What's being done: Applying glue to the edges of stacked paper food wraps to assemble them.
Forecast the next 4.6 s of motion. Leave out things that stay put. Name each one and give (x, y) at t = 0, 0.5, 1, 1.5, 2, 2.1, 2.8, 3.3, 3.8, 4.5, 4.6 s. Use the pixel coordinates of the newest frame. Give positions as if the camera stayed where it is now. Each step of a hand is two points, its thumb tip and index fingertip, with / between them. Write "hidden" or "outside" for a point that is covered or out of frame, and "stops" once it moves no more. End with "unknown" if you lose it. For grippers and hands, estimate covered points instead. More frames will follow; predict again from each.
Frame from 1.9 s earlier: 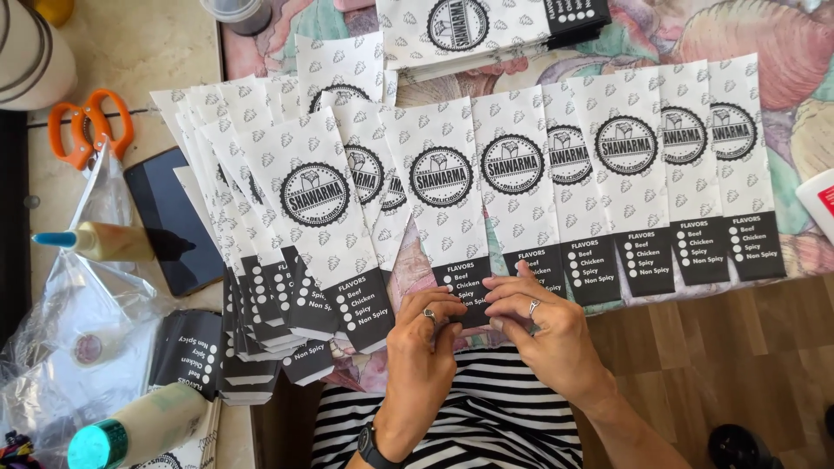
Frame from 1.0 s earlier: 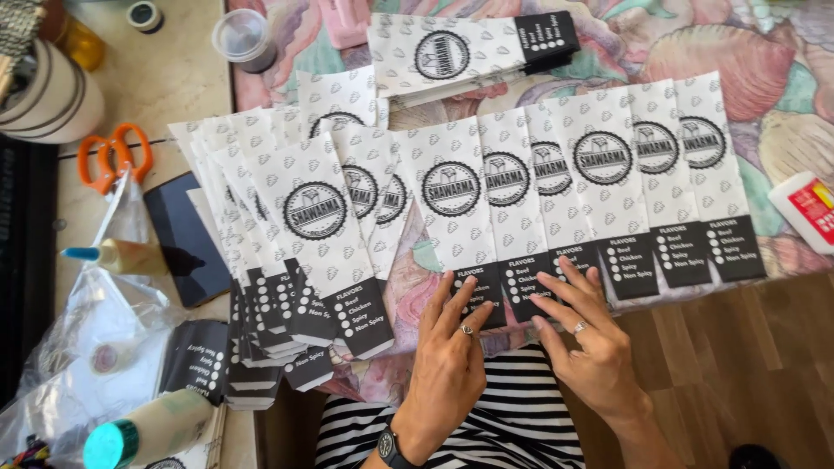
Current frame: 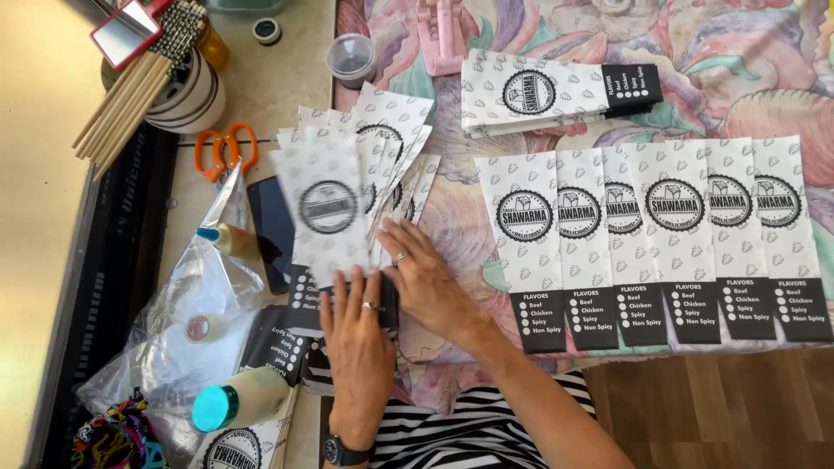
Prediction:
black-and-white shawarma paper wrap: (391, 221) (464, 251) (483, 258) (484, 256) stops
black-and-white shawarma paper wrap: (331, 244) (335, 227) (335, 227) (335, 227) (335, 227) (335, 227) (336, 228) (363, 242) (437, 264) (437, 255) (437, 255)
left hand: (359, 333)/(374, 271) (496, 359)/(498, 295) (485, 332)/(503, 305) (491, 363)/(487, 350) (490, 352)/(488, 347) (490, 347)/(488, 344) (391, 279)/(345, 243) (354, 262)/(350, 270) (430, 318)/(448, 279) (434, 355)/(433, 342) (429, 363)/(432, 345)
right hand: (382, 269)/(377, 232) (554, 293)/(544, 270) (530, 345)/(533, 315) (497, 364)/(503, 346) (504, 353)/(506, 346) (507, 348)/(509, 346) (511, 351)/(505, 346) (510, 352)/(503, 344) (515, 353)/(498, 341) (478, 362)/(472, 351) (455, 367)/(453, 352)

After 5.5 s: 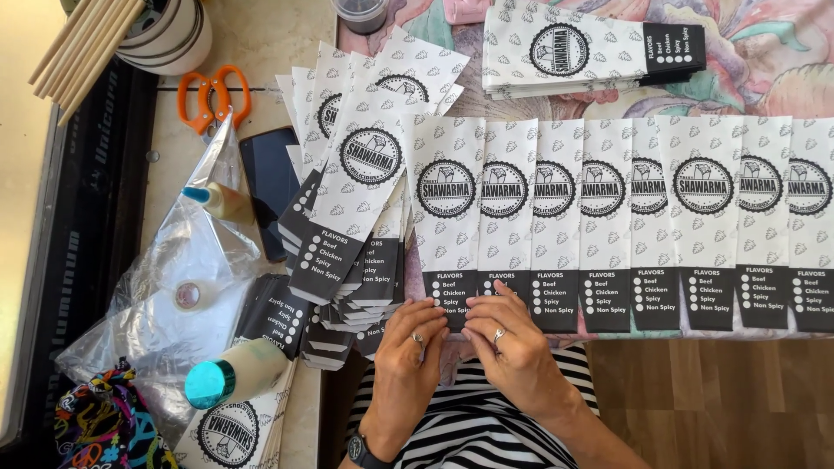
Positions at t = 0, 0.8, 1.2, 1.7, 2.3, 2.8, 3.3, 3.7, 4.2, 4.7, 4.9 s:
black-and-white shawarma paper wrap: (447, 228) (474, 233) stops
left hand: (445, 329)/(445, 325) (448, 322)/(468, 316) (672, 323)/(711, 325) (796, 314)/(793, 308) (767, 337)/(784, 310) (768, 337)/(786, 311) (785, 337)/(788, 312) (778, 313)/(783, 311) (753, 319)/(765, 306) (770, 305)/(775, 305) (736, 326)/(738, 311)
right hand: (464, 328)/(464, 327) (575, 317)/(579, 312) outside outside outside outside outside outside outside outside outside

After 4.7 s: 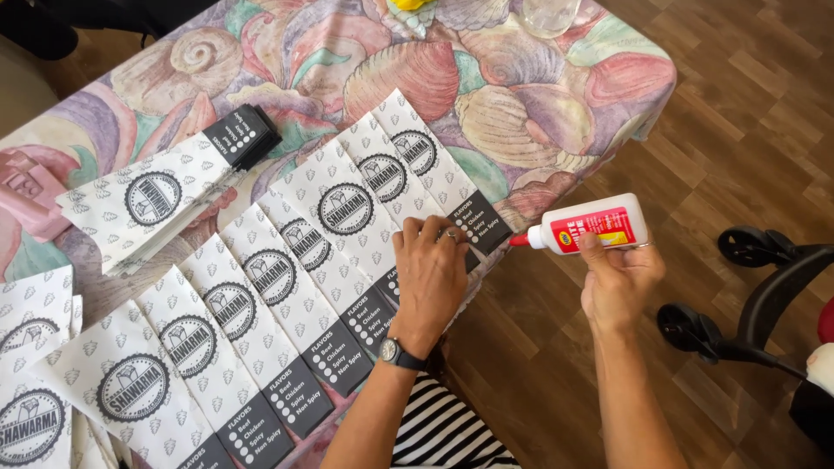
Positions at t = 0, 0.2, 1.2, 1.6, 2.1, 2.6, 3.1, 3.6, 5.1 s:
white glue bottle with red nozzle: (589, 227) (548, 245) (517, 258) (541, 244) (530, 260) (459, 303) (476, 291) (472, 295) (409, 346)
left hand: (461, 249)/(466, 245) (464, 276)/(456, 264) (452, 274)/(457, 262) (458, 275)/(455, 263) (425, 299)/(423, 296) (436, 326)/(423, 295) (422, 309)/(423, 297) (418, 316)/(424, 298) (403, 362)/(386, 337)
right hand: (579, 233)/(612, 213) (540, 254)/(567, 232) (509, 268)/(530, 251) (539, 250)/(562, 231) (530, 268)/(554, 242) (461, 313)/(478, 294) (481, 298)/(498, 279) (475, 305)/(492, 285) (423, 348)/(437, 322)

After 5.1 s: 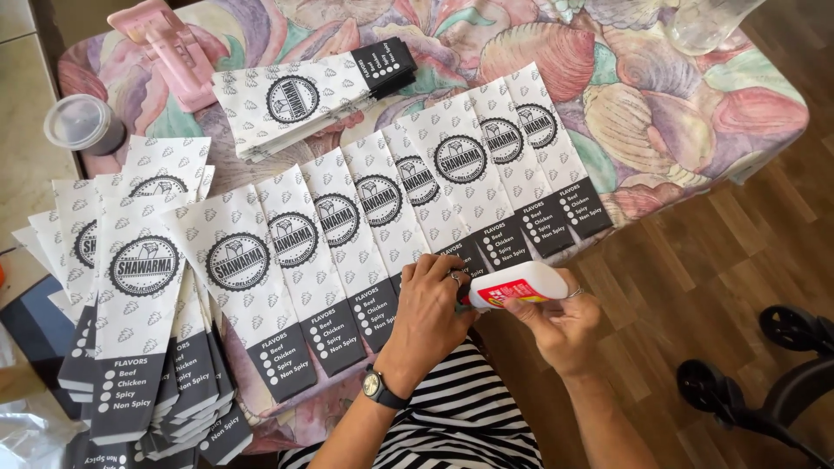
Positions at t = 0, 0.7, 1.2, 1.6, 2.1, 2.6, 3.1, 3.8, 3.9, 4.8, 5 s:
white glue bottle with red nozzle: (517, 287) (524, 283) (543, 283) (467, 311) (484, 303) (522, 291) (430, 324) (424, 325) (422, 326) (356, 357) (397, 336)
left hand: (475, 313)/(465, 287) (452, 286)/(464, 289) (426, 309)/(427, 307) (432, 335)/(428, 306) (426, 320)/(428, 307) (421, 325)/(423, 309) (387, 355)/(384, 324) (368, 335)/(385, 326) (365, 338)/(385, 326) (356, 377)/(339, 350) (340, 368)/(338, 349)
right hand: (507, 302)/(527, 282) (515, 295)/(536, 278) (535, 293)/(564, 268) (466, 323)/(484, 302) (482, 314)/(498, 295) (521, 300)/(542, 276) (434, 336)/(444, 314) (430, 337)/(442, 315) (430, 336)/(441, 315) (369, 368)/(378, 347) (407, 347)/(415, 324)

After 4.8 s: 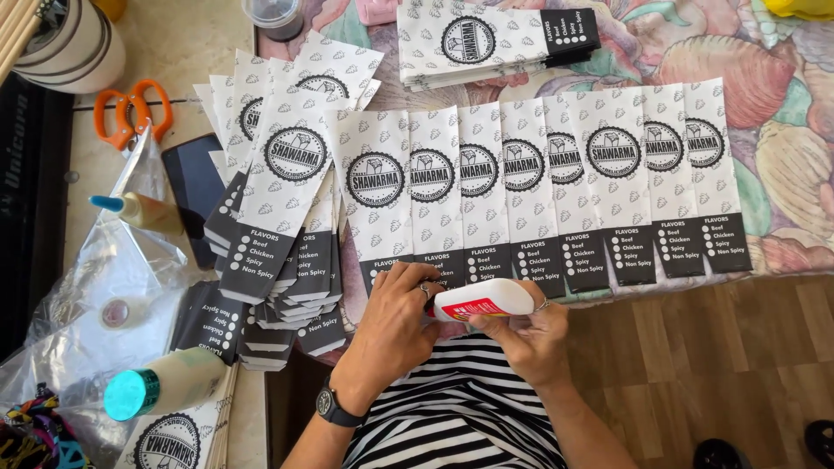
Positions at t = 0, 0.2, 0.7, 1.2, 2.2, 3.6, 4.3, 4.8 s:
white glue bottle with red nozzle: (482, 301) (524, 296) (492, 301) (499, 296) (435, 306) (829, 202) stops
black-and-white shawarma paper wrap: (713, 177) (713, 177) (713, 177) (713, 177) (713, 177) (735, 172) stops
left hand: (452, 323)/(441, 293) (437, 309)/(440, 292) (427, 297)/(438, 292) (385, 302)/(387, 295) (371, 305)/(386, 295) (724, 265)/(749, 260) (718, 274)/(711, 284) (716, 263)/(708, 271)
right hand: (477, 318)/(488, 301) (515, 311)/(529, 293) (487, 316)/(501, 298) (496, 310)/(512, 289) (428, 323)/(444, 301) (770, 267)/(775, 251) (781, 270)/(770, 261) (776, 257)/(771, 261)

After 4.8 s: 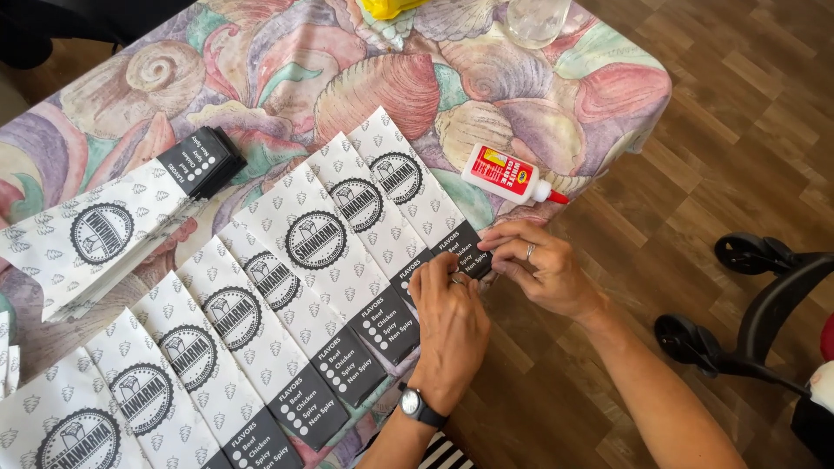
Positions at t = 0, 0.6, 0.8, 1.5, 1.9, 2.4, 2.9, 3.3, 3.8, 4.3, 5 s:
left hand: (465, 283)/(467, 291) (470, 287)/(465, 285) (478, 274)/(468, 274) (473, 281)/(463, 269) (474, 287)/(470, 272) (420, 332)/(426, 306) (424, 334)/(435, 324) (428, 332)/(438, 335) (441, 313)/(430, 314) (448, 310)/(431, 305) (414, 344)/(424, 318)
right hand: (491, 261)/(493, 264) (478, 259)/(499, 251) (475, 260)/(497, 249) (477, 253)/(493, 248) (488, 245)/(494, 250) (463, 296)/(448, 285) (469, 304)/(461, 302) (462, 298)/(459, 298) (434, 292)/(449, 279) (441, 283)/(446, 279) (471, 287)/(448, 285)

